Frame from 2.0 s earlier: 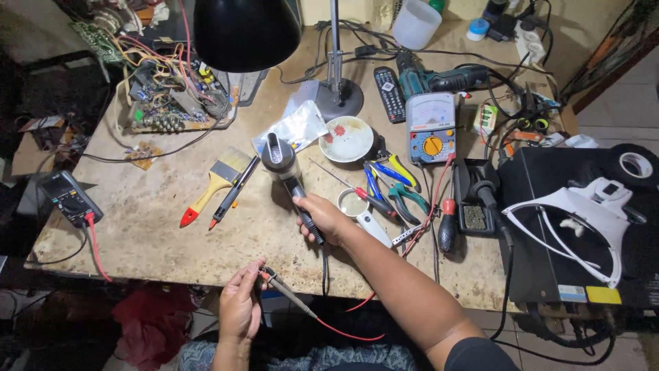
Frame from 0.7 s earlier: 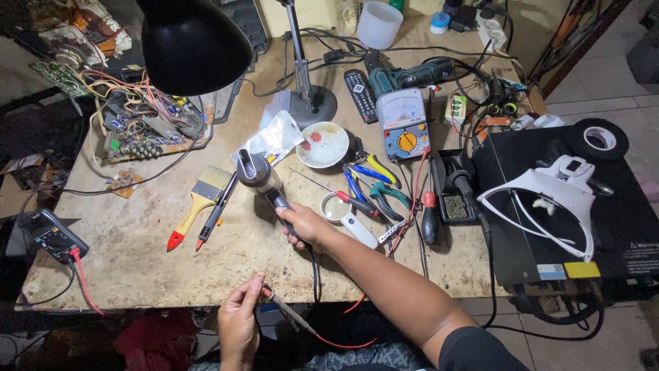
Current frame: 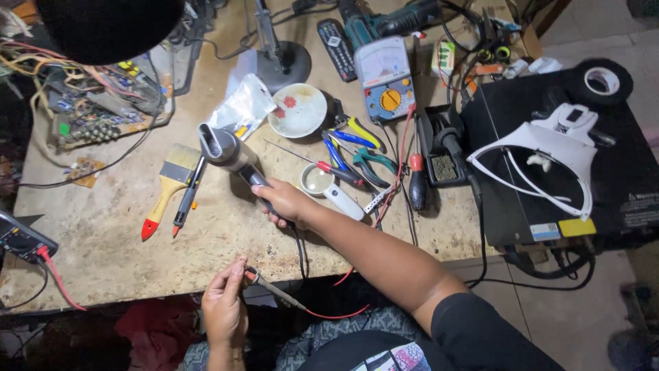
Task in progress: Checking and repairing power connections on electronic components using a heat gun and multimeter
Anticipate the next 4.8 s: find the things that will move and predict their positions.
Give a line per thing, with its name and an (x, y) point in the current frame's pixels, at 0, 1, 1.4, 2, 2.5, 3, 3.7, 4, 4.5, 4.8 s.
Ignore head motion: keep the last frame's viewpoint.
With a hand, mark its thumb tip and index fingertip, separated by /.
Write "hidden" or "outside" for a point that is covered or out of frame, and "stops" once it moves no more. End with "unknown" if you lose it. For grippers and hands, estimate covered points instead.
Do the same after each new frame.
right hand: (255, 188)/(254, 191) (257, 181)/(256, 189) (256, 180)/(259, 190) (259, 173)/(256, 187) (257, 177)/(257, 190) (257, 182)/(257, 190) (258, 181)/(257, 189) (258, 181)/(257, 188) (256, 182)/(259, 191) (255, 186)/(255, 188)

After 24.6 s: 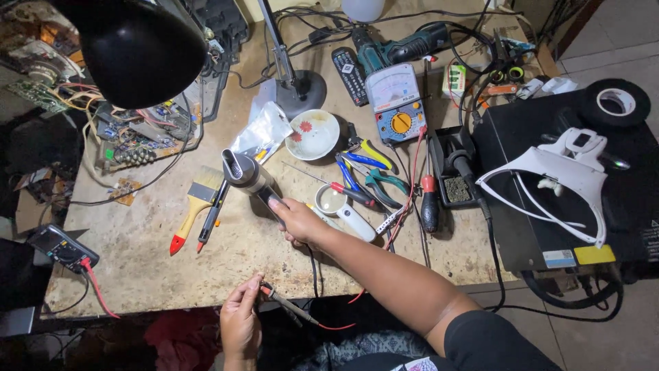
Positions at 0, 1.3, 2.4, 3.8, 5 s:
grey and black heat gun: (254, 180) (255, 184) (253, 184) (249, 186) (242, 196)
right hand: (272, 201)/(272, 208) (271, 199)/(275, 212) (272, 201)/(274, 211) (260, 209)/(258, 193) (257, 217)/(254, 198)

